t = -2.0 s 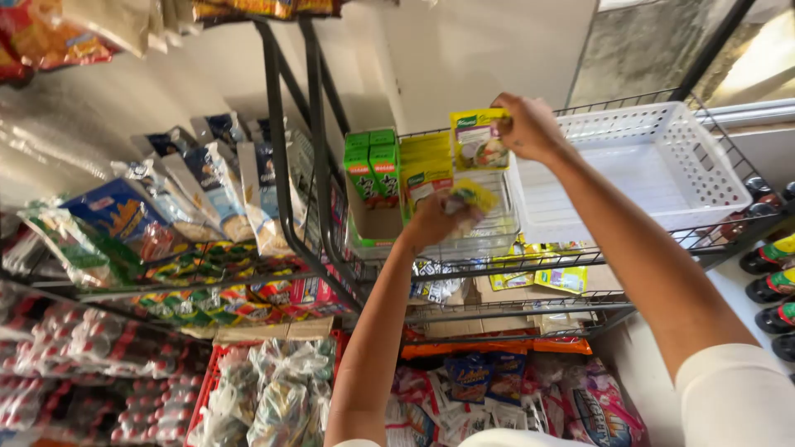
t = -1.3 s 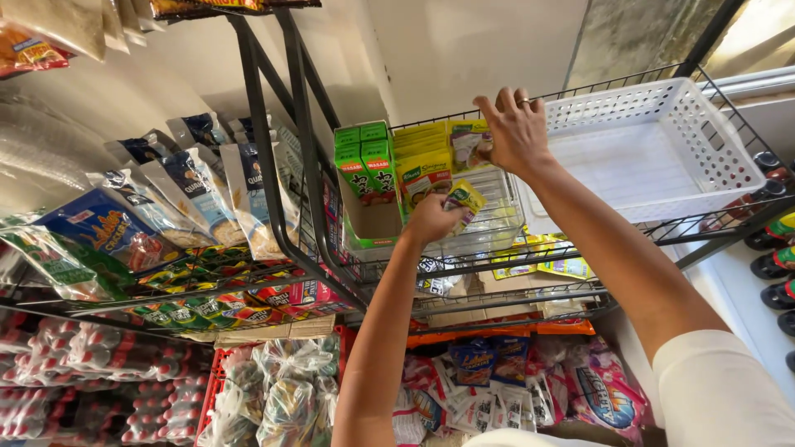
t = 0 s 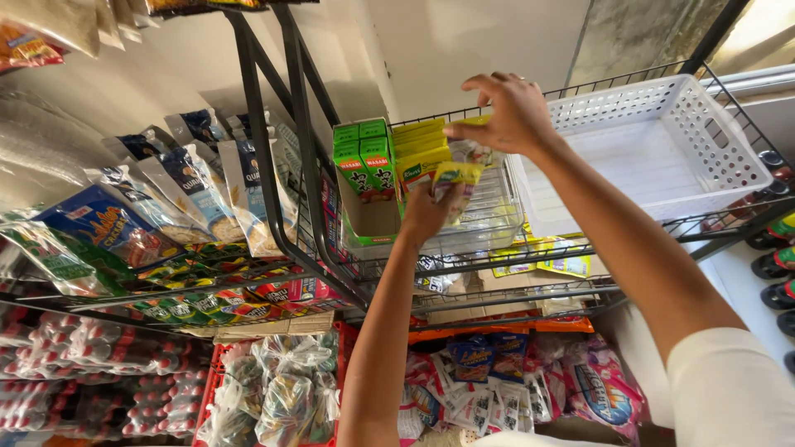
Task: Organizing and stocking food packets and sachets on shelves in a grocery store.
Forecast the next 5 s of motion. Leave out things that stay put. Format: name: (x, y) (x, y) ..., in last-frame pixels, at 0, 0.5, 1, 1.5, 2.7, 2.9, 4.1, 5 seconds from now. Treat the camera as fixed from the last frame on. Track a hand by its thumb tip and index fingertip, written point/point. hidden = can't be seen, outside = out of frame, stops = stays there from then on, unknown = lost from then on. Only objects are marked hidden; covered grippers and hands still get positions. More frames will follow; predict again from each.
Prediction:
yellow Knorr Gabi sachet with purple label: (455, 189) (478, 151) (478, 152) (471, 157) (474, 150) stops
yellow Knorr Gabi sachet with purple label: (564, 260) (564, 260) (564, 260) (564, 260) (564, 260) (564, 260) (563, 262) (519, 308)
left hand: (464, 190)/(461, 195) (461, 196)/(462, 191) (451, 207)/(443, 205) (451, 212)/(437, 211) (456, 191)/(451, 185) (465, 182)/(469, 174) (518, 322)/(519, 316) (515, 310)/(532, 301)
right hand: (452, 141)/(469, 88) (489, 138)/(482, 122) (491, 137)/(481, 127) (480, 167)/(457, 120) unknown

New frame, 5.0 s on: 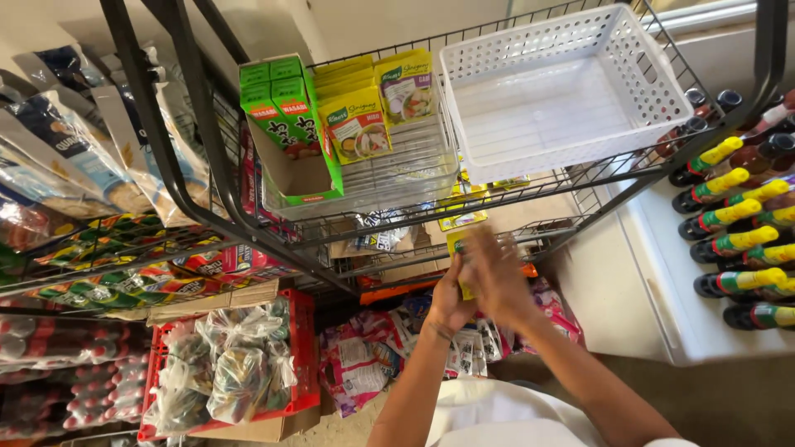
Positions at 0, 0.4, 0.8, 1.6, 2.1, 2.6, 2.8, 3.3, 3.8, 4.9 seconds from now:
yellow Knorr Gabi sachet with purple label: (465, 258) (466, 265) (490, 290) (415, 93) (399, 83) (399, 85) (399, 87) (397, 85) (398, 88) (411, 93)
left hand: (462, 261)/(478, 251) (453, 268)/(480, 262) (471, 285)/(488, 279) (412, 136)/(392, 131) (428, 140)/(418, 106) (418, 123)/(411, 106) (420, 119)/(409, 103) (416, 120)/(405, 103) (418, 132)/(414, 124) (411, 130)/(406, 128)
right hand: (476, 256)/(481, 229) (466, 280)/(462, 246) (483, 287)/(484, 241) (427, 62)/(419, 53) (420, 61)/(420, 62) (416, 81)/(395, 38) (412, 86)/(391, 40) (408, 84)/(400, 56) (398, 82)/(400, 48) (526, 223)/(529, 223)

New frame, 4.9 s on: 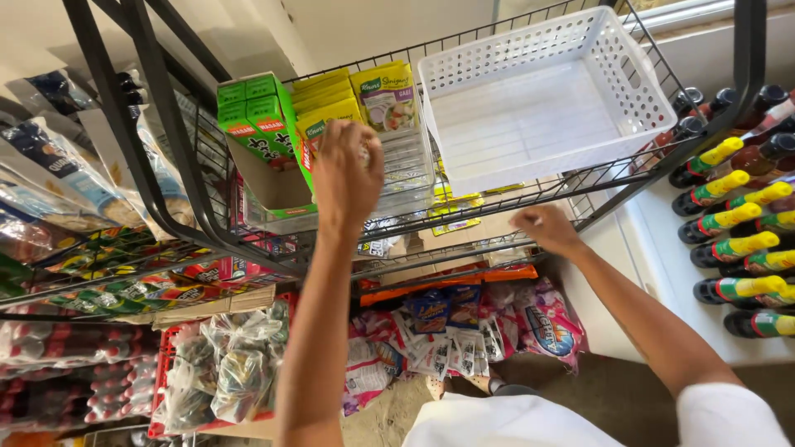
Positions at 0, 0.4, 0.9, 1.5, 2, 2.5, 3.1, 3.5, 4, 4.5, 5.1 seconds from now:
yellow Knorr Gabi sachet with purple label: hidden hidden (454, 200) (440, 284) (444, 285) (395, 241) (372, 113) stops
yellow Knorr Gabi sachet with purple label: (455, 216) (455, 216) (455, 216) (455, 216) (455, 216) (455, 216) (455, 216) (455, 216) (455, 216) (455, 216) (439, 205)
left hand: (374, 148)/(370, 146) (465, 285)/(464, 281) (446, 284)/(448, 284) (422, 264)/(452, 256) (419, 296)/(448, 271) (380, 250)/(394, 241) (380, 163)/(366, 149) (407, 149)/(393, 114) (371, 174)/(365, 169) (365, 177)/(360, 165) (403, 285)/(402, 280)
right hand: (511, 225)/(515, 224) (456, 222)/(457, 211) (452, 220)/(448, 213) (440, 272)/(430, 251) (424, 332)/(427, 282) (425, 232)/(420, 214) (391, 107)/(377, 102) (379, 94)/(373, 91) (380, 159)/(391, 147) (451, 231)/(459, 229) (434, 216)/(432, 209)

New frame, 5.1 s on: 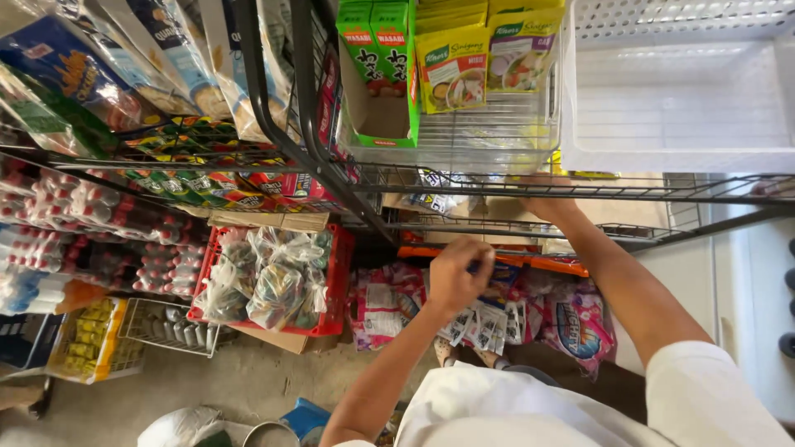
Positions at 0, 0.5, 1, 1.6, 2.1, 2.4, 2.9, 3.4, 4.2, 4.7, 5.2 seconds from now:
yellow Knorr Gabi sachet with purple label: (532, 184) (515, 261) (499, 262) (512, 126) (518, 79) (514, 75) (510, 69) (507, 65) (519, 51) stops
left hand: (493, 257)/(493, 252) (496, 250)/(525, 248) (473, 267)/(504, 254) (462, 157)/(471, 143) (462, 113)/(453, 105) (462, 114)/(454, 107) (499, 124)/(526, 105) (490, 128)/(477, 119) (497, 190)/(495, 191) (586, 223)/(575, 224) (640, 164)/(631, 165)
right hand: (522, 194)/(521, 186) (500, 278)/(497, 232) (483, 290)/(494, 249) (532, 138)/(537, 107) (536, 64)/(522, 33) (537, 67)/(516, 39) (528, 79)/(512, 26) (525, 94)/outside (607, 154)/(666, 41) outside outside

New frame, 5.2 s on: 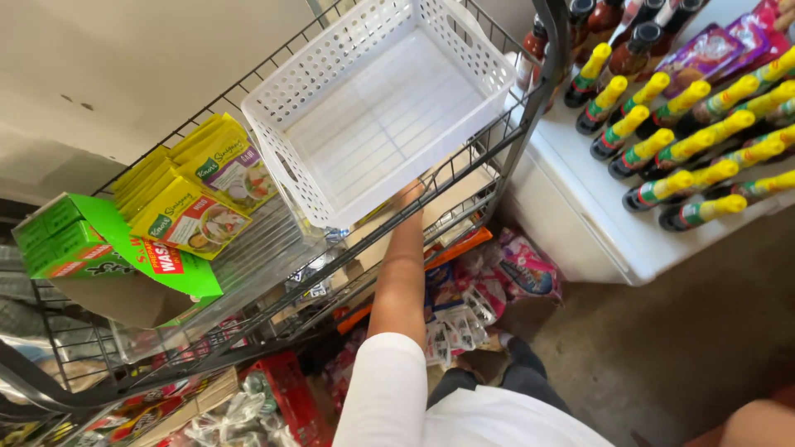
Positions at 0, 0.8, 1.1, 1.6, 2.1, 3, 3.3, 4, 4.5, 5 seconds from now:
yellow Knorr Miso sachet with red label: hidden hidden (412, 183) (397, 322) (303, 436) (139, 282) (173, 253) (176, 244) (181, 258) (181, 258)
left hand: (413, 171)/(414, 172) (417, 157)/(404, 154) (403, 170)/(404, 168) (408, 331)/(405, 307) outside/(321, 403) (179, 336)/(172, 316) (237, 272)/(231, 264) (209, 275)/(189, 273) (277, 382)/(272, 375) (392, 323)/(392, 312)
right hand: outside/(792, 311) (545, 269)/(540, 266) (494, 261)/(489, 257) (387, 345)/(359, 317) outside (162, 271)/(148, 260) (171, 271)/(145, 239) (199, 337)/(159, 288) (390, 217)/(384, 207) (392, 217)/(391, 203)

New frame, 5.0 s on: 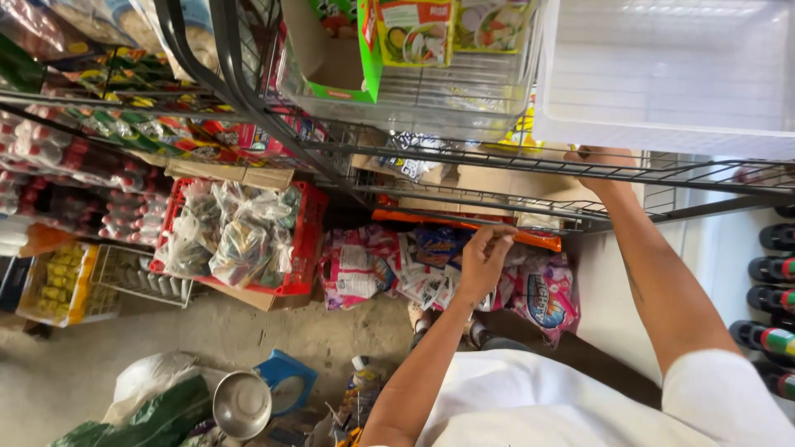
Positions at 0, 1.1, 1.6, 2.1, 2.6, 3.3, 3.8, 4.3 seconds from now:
yellow Knorr Miso sachet with red label: hidden (417, 232) (411, 251) (396, 161) (384, 21) (397, 27) stops
left hand: (508, 240)/(514, 232) (388, 235)/(424, 218) (392, 275)/(409, 252) (325, 223)/(341, 211) (270, 232)/(279, 226) (310, 230)/(317, 231) (395, 220)/(398, 241) (417, 227)/(418, 242)
right hand: (570, 151)/(580, 138) (393, 303)/(392, 243) (407, 264)/(427, 183) (443, 155)/(421, 130) (393, 17)/outside (368, 46)/(404, 48) (483, 136)/(493, 118) (522, 133)/(526, 140)

